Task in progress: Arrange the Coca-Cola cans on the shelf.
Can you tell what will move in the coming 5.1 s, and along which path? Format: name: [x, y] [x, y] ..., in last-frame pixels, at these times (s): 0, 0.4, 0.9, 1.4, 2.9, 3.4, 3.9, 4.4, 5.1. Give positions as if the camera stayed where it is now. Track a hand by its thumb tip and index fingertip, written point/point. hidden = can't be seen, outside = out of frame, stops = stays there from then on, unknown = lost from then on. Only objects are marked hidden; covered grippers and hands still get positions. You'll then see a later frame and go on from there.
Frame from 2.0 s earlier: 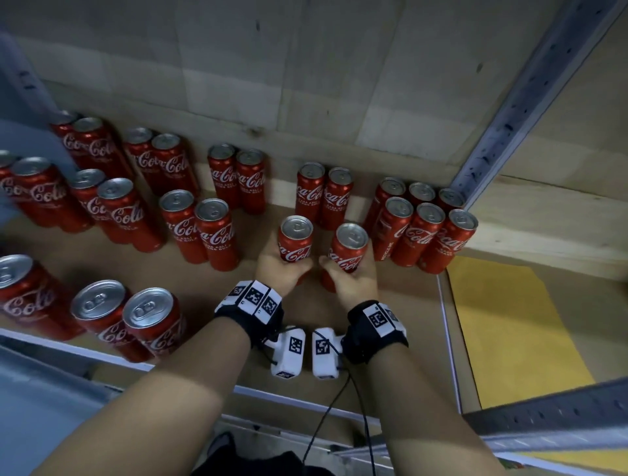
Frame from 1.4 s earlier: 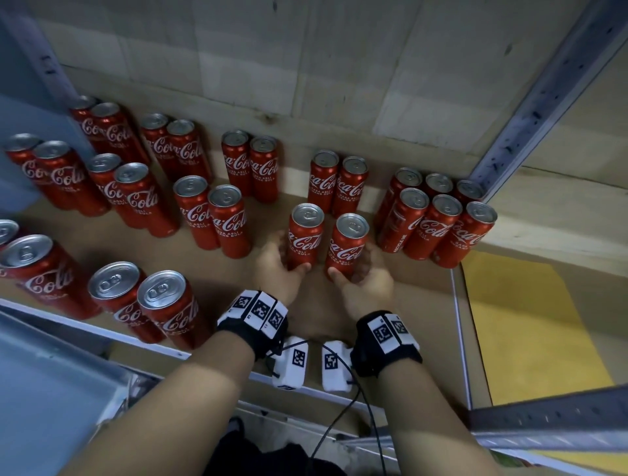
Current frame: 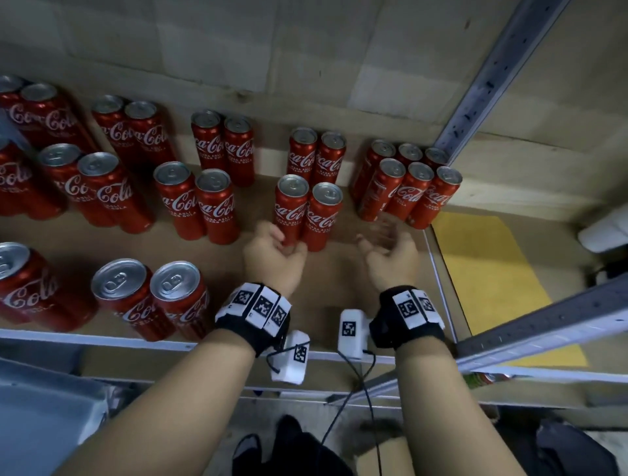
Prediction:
red Coca-Cola can: [381, 188] [381, 188] [386, 181] [378, 175] [325, 229] [290, 288] [284, 291] stops
red Coca-Cola can: [435, 197] [435, 197] [439, 194] [438, 191] [414, 218] [370, 295] [369, 300] [356, 299] [341, 303]
left hand: [300, 246]/[286, 241] [415, 227]/[406, 201] [418, 202]/[385, 186] [410, 186]/[379, 167] [377, 208]/[348, 189] [315, 314]/[298, 273] [310, 321]/[289, 282] [296, 331]/[285, 279] [297, 334]/[279, 287]
right hand: [361, 238]/[376, 222] [436, 217]/[455, 206] [417, 218]/[434, 209] [429, 203]/[461, 192] [402, 212]/[439, 192] [339, 299]/[364, 281] [334, 312]/[359, 295] [322, 312]/[350, 288] [328, 335]/[356, 298]

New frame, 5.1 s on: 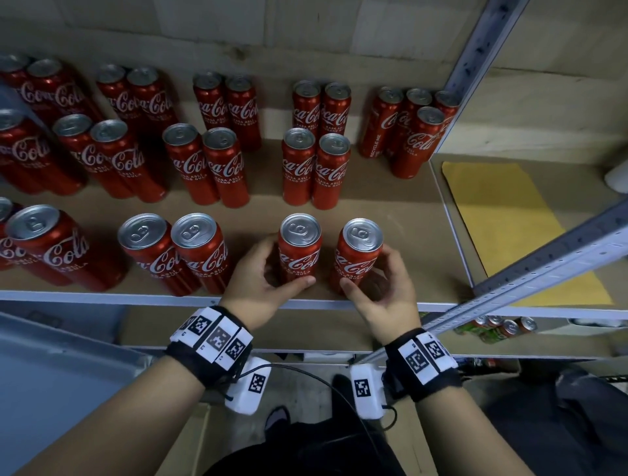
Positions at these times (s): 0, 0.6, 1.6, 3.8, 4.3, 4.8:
red Coca-Cola can: [355, 255] [343, 256] [341, 260] [332, 262] stops
left hand: [314, 280]/[293, 240] [309, 284]/[292, 246] [307, 295]/[294, 251] unknown
right hand: [344, 279]/[369, 243] [332, 286]/[351, 244] [337, 288]/[353, 243] unknown

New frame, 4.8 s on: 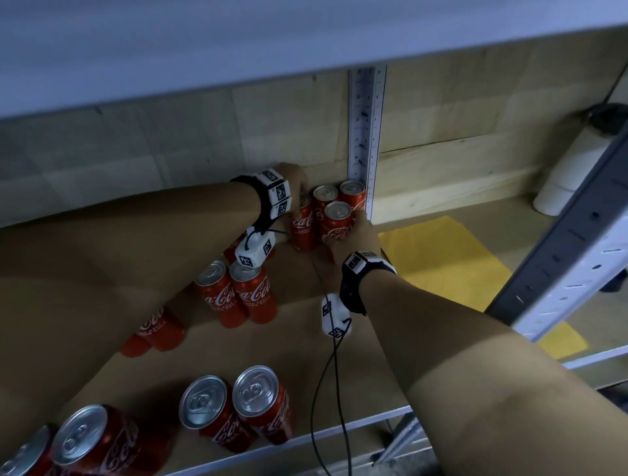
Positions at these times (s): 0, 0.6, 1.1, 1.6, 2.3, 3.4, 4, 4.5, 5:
red Coca-Cola can: [338, 226] [346, 248] [341, 263] [341, 262] [340, 262] [341, 261] [343, 262] [365, 265] [360, 274]
red Coca-Cola can: [353, 196] [353, 196] [353, 196] [353, 196] [353, 196] [357, 214] [335, 183] [311, 238] [323, 290]
red Coca-Cola can: [302, 225] [295, 228] [301, 228] [325, 232] stops
red Coca-Cola can: [323, 201] [323, 201] [323, 201] [330, 215] [327, 215] stops
left hand: [297, 205]/[301, 192] [303, 209]/[295, 200] [298, 216]/[302, 195] [329, 209]/[326, 195] [324, 207]/[331, 187] [365, 216]/[346, 193] [340, 178]/[322, 154] [320, 227]/[313, 202] [328, 286]/[324, 255]
right hand: [325, 236]/[351, 215] [327, 253]/[351, 230] [330, 276]/[348, 241] [331, 275]/[349, 247] [329, 274]/[349, 247] [330, 276]/[348, 247] [324, 276]/[343, 250] [349, 278]/[367, 255] [342, 291]/[362, 271]

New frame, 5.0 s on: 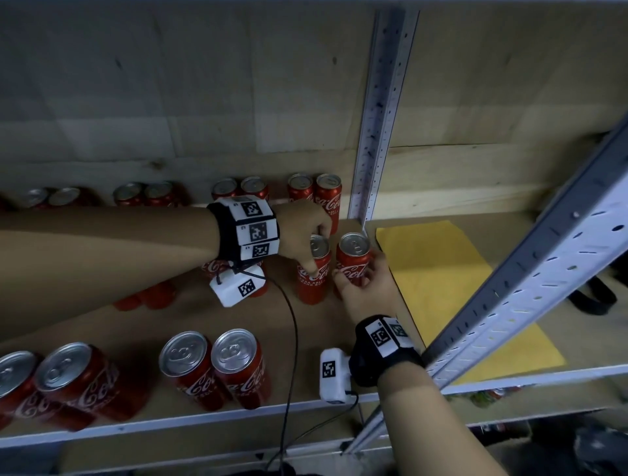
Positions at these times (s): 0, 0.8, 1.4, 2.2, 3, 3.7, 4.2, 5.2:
red Coca-Cola can: [352, 261] [342, 262] [339, 262] [338, 263] [341, 272] stops
left hand: [319, 267]/[319, 238] [317, 278]/[314, 242] [310, 275]/[309, 242] [309, 274]/[311, 240] [309, 221]/[300, 193] [68, 360]/[101, 251] outside outside
right hand: [332, 275]/[354, 258] [326, 284]/[351, 264] [321, 283]/[350, 260] [322, 283]/[351, 263] [337, 257]/[369, 232] [207, 332]/[236, 250] outside/[201, 438] outside

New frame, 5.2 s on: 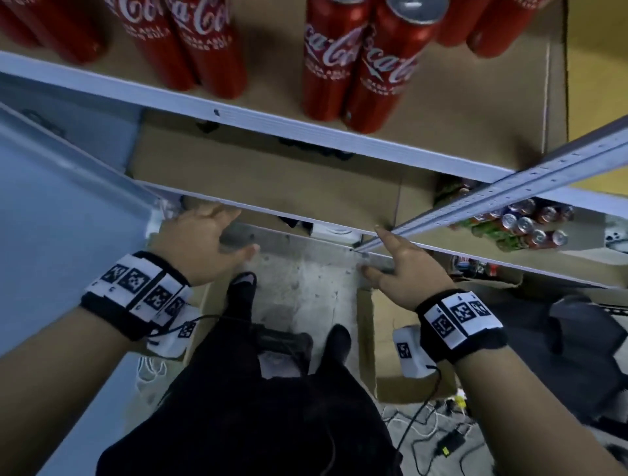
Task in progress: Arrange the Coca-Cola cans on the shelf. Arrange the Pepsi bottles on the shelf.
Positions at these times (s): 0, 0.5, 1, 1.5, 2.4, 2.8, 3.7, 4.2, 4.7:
left hand: [259, 245]/[235, 211] [271, 274]/[250, 237] [197, 283]/[189, 246] [243, 267]/[232, 246] [253, 229]/[240, 216] [255, 210]/[247, 197] [303, 211]/[296, 185] [303, 224]/[299, 190] [298, 206]/[289, 184]
right hand: [363, 263]/[380, 226] [378, 282]/[394, 246] [321, 279]/[345, 243] [350, 256]/[364, 221] [350, 225]/[361, 193] [335, 211]/[348, 184] [321, 220]/[332, 199] [312, 223]/[328, 198] [314, 211]/[328, 193]

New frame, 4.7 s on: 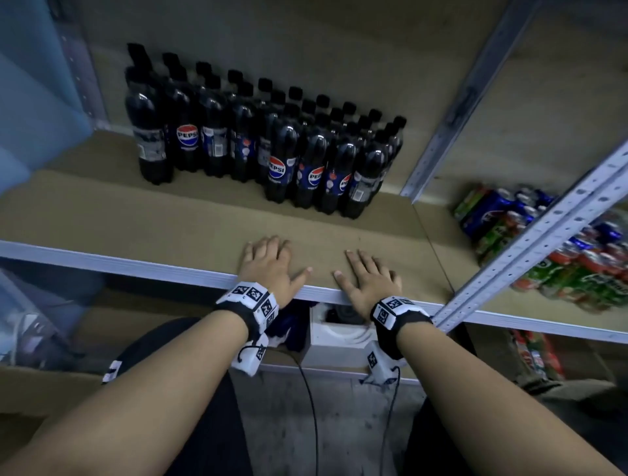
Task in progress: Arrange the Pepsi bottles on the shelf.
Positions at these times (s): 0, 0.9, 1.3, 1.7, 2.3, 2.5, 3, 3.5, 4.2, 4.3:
Pepsi bottle with black cap: [366, 177] [366, 177] [366, 177] [366, 177] [366, 177] [367, 175] [373, 174] [411, 174] [447, 183] [450, 182]
Pepsi bottle with black cap: [391, 152] [391, 152] [391, 152] [391, 152] [391, 152] [391, 152] [392, 147] [389, 151] [413, 166] [417, 171]
left hand: [309, 267]/[287, 241] [299, 263]/[282, 251] [299, 267]/[284, 250] [320, 248]/[310, 241] [400, 141]/[396, 119] [400, 130]/[398, 114] [411, 113]/[402, 102] [406, 149]/[389, 134] [425, 156]/[427, 138] [431, 159]/[432, 141]
right hand: [336, 274]/[348, 251] [337, 270]/[350, 251] [345, 276]/[353, 255] [363, 246]/[365, 241] [399, 153]/[408, 146] [368, 169]/[383, 154] [366, 170]/[383, 151] [396, 166]/[424, 159] [431, 176]/[462, 168] [434, 175]/[466, 168]

